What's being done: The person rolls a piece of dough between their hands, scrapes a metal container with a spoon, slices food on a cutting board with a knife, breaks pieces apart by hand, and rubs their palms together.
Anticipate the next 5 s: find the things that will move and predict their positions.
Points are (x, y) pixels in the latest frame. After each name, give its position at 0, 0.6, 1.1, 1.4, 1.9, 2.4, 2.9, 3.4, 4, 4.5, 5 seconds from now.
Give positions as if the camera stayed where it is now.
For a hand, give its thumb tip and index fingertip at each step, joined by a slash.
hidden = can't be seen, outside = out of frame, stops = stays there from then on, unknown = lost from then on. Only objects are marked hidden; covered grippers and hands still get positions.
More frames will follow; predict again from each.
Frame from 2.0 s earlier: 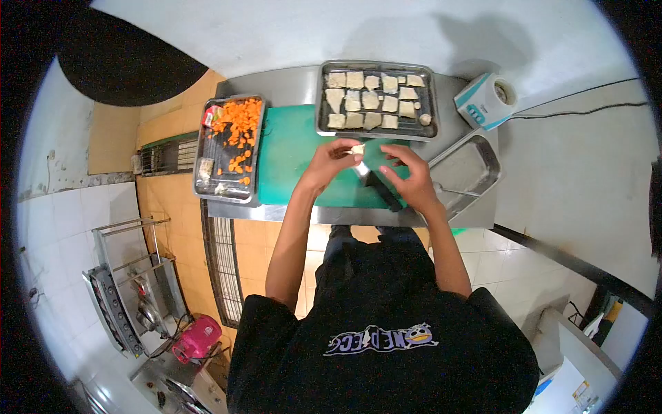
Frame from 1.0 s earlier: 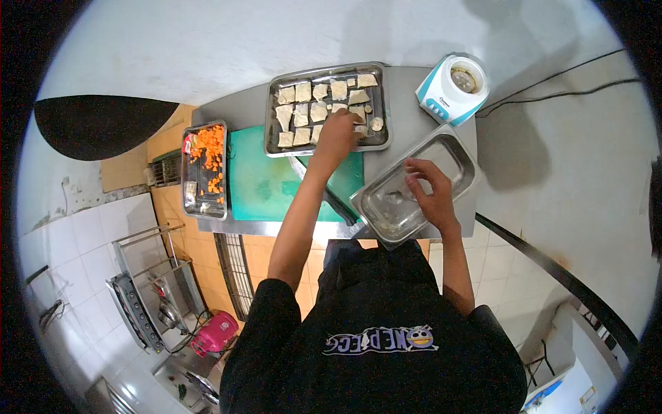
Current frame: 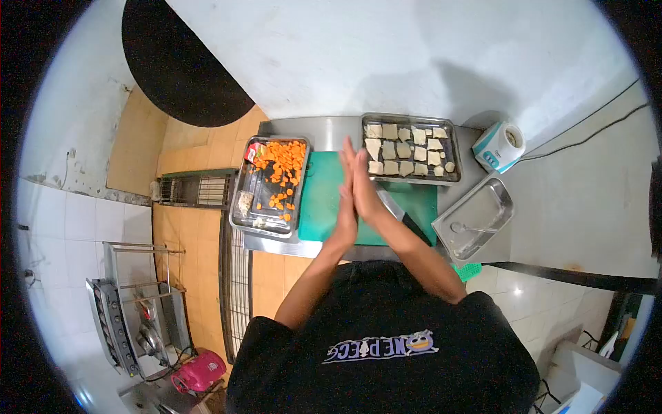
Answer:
kitchen knife with black handle: (401, 214) (401, 214) (401, 214) (401, 214) (401, 214) (396, 212) (396, 219) (336, 226) (333, 223) (366, 218) (343, 254)
left hand: (334, 181)/(345, 153) (294, 159)/(300, 137) (326, 195)/(317, 142) (295, 172)/(308, 146) (296, 176)/(320, 157) (300, 221)/(307, 207) (340, 253)/(344, 241) (280, 235)/(286, 227) (257, 223)/(248, 218) (272, 215)/(267, 211) (284, 229)/(278, 223)
right hand: (358, 159)/(346, 141) (287, 187)/(296, 153) (343, 133)/(325, 136) (295, 197)/(293, 148) (316, 224)/(311, 174) (407, 230)/(410, 214) (404, 244)/(406, 220) (337, 252)/(337, 230) (326, 246)/(333, 227) (365, 238)/(370, 220) (365, 259)/(354, 247)

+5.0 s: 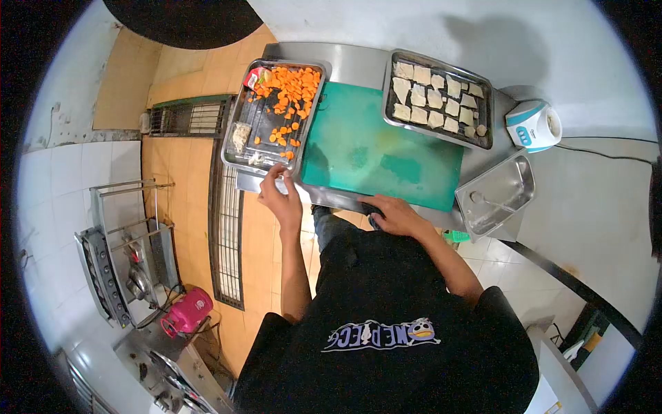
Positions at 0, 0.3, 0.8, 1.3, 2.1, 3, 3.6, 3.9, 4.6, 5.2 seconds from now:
kitchen knife with black handle: (352, 205) (373, 193) (343, 215) (398, 189) (342, 222) (406, 203) (404, 181) (401, 182) (388, 189) (374, 195)
left hand: (288, 173)/(281, 166) (302, 182)/(294, 174) (295, 167)/(291, 158) (314, 158)/(311, 148) (298, 170)/(294, 162) (379, 193)/(388, 164) (350, 152)/(362, 137) (340, 162)/(341, 139) (307, 182)/(310, 171) (305, 196)/(302, 184)
right hand: (378, 216)/(366, 200) (390, 210)/(383, 193) (376, 221)/(363, 205) (405, 218)/(409, 197) (367, 227)/(359, 207) (420, 231)/(418, 204) (420, 215)/(419, 192) (418, 215)/(416, 192) (413, 218)/(406, 198) (403, 221)/(393, 201)

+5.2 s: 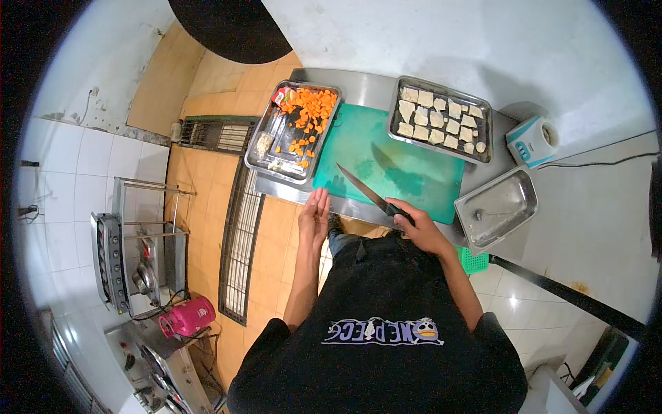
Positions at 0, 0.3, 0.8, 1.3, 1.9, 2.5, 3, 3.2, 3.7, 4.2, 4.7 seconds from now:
kitchen knife with black handle: (374, 198) (367, 211) (379, 210) (402, 194) (387, 175) (391, 181) stops
metal spoon: (491, 214) (491, 214) (491, 214) (491, 214) (491, 214) (491, 214) (487, 213) (488, 217) (488, 221) (492, 228) (489, 232)
left hand: (313, 198)/(313, 190) (304, 189)/(335, 177) (310, 185)/(350, 175) (331, 188)/(338, 189) (349, 201)/(353, 196) (425, 210)/(428, 200) (457, 234)/(450, 227) (461, 236)/(456, 230) stops
right hand: (397, 217)/(390, 200) (393, 226)/(383, 211) (409, 221)/(400, 206) (418, 213)/(414, 201) (403, 208)/(398, 191) (508, 234)/(508, 228) (508, 211)/(507, 211) (507, 210)/(507, 210) (503, 228)/(501, 227) (507, 236)/(505, 233) (509, 232)/(505, 227)

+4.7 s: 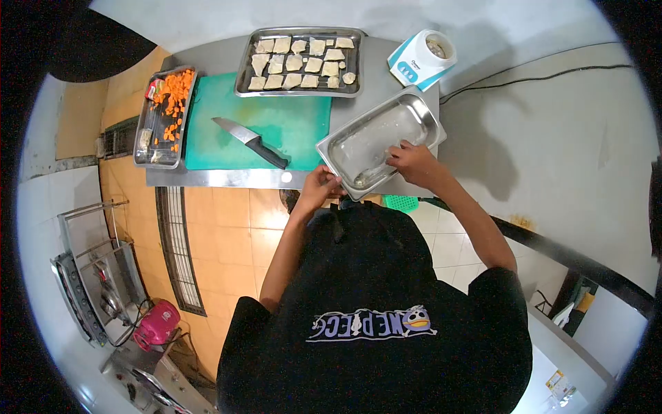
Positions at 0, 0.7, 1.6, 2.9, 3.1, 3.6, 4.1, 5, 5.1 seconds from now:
metal spoon: (374, 171) (383, 163) (377, 161) (371, 189) (366, 184) (361, 183) (370, 189) (427, 145) (428, 139)
left hand: (339, 177)/(336, 173) (341, 177)/(339, 172) (339, 180)/(340, 177) (344, 185)/(343, 174) (339, 187)/(336, 179) (337, 174)/(343, 156) (334, 184)/(350, 176) (342, 164)/(351, 172) (345, 171)/(353, 178)
right hand: (400, 167)/(393, 162) (416, 159)/(407, 154) (406, 162)/(395, 155) (387, 195)/(379, 192) (382, 196)/(371, 191) (375, 193)/(365, 186) (390, 198)/(378, 193) (446, 159)/(445, 151) (446, 152)/(446, 149)

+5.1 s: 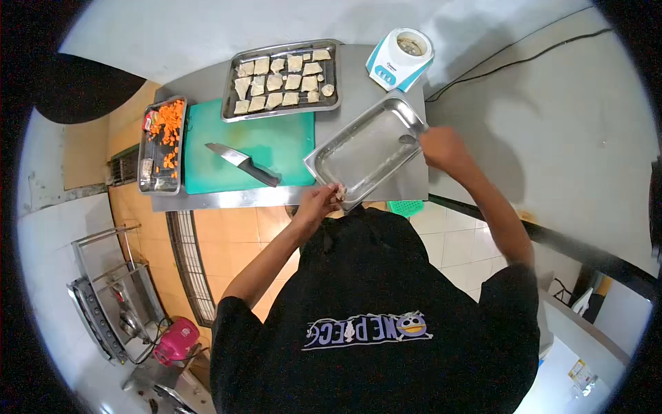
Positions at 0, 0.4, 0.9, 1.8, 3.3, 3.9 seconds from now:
metal spoon: (413, 141) (400, 156) (385, 190) (369, 187) (378, 165) (379, 177)
deep rectangular steel container: (367, 150) (368, 155) (385, 171) stops
small lump of pale dough filling: (340, 194) (337, 185) (336, 186) (336, 183) (349, 169) (321, 161)
left hand: (331, 184)/(340, 189) (331, 187)/(339, 183) (329, 189)/(335, 181) (324, 181)/(334, 181) (334, 164)/(343, 165) (304, 163)/(317, 160)
right hand: (432, 153)/(432, 149) (418, 165)/(412, 155) (399, 189)/(401, 188) (400, 190)/(386, 183) (397, 173)/(394, 168) (404, 178)/(397, 170)

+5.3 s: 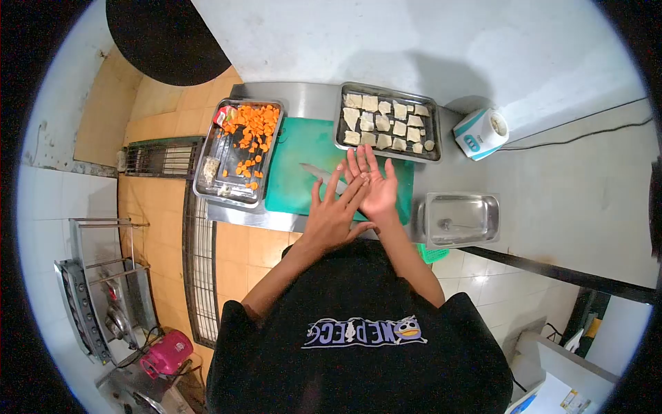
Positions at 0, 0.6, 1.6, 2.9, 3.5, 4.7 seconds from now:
small lump of pale dough filling: (364, 178) (365, 188) (342, 174) (353, 187) (399, 176) (386, 180)
thin scrap of dough wrapper: hidden (224, 174) (312, 162) (339, 193) (325, 195) (340, 198)
left hand: (374, 226)/(367, 182) (226, 185)/(231, 175) (302, 160)/(302, 154) (348, 197)/(339, 189) (328, 200)/(323, 201) (338, 201)/(336, 200)
right hand: (391, 158)/(366, 145) (380, 168)/(361, 157) (362, 146)/(336, 141) (375, 156)/(348, 150) (416, 167)/(399, 158) (347, 200)/(346, 189)

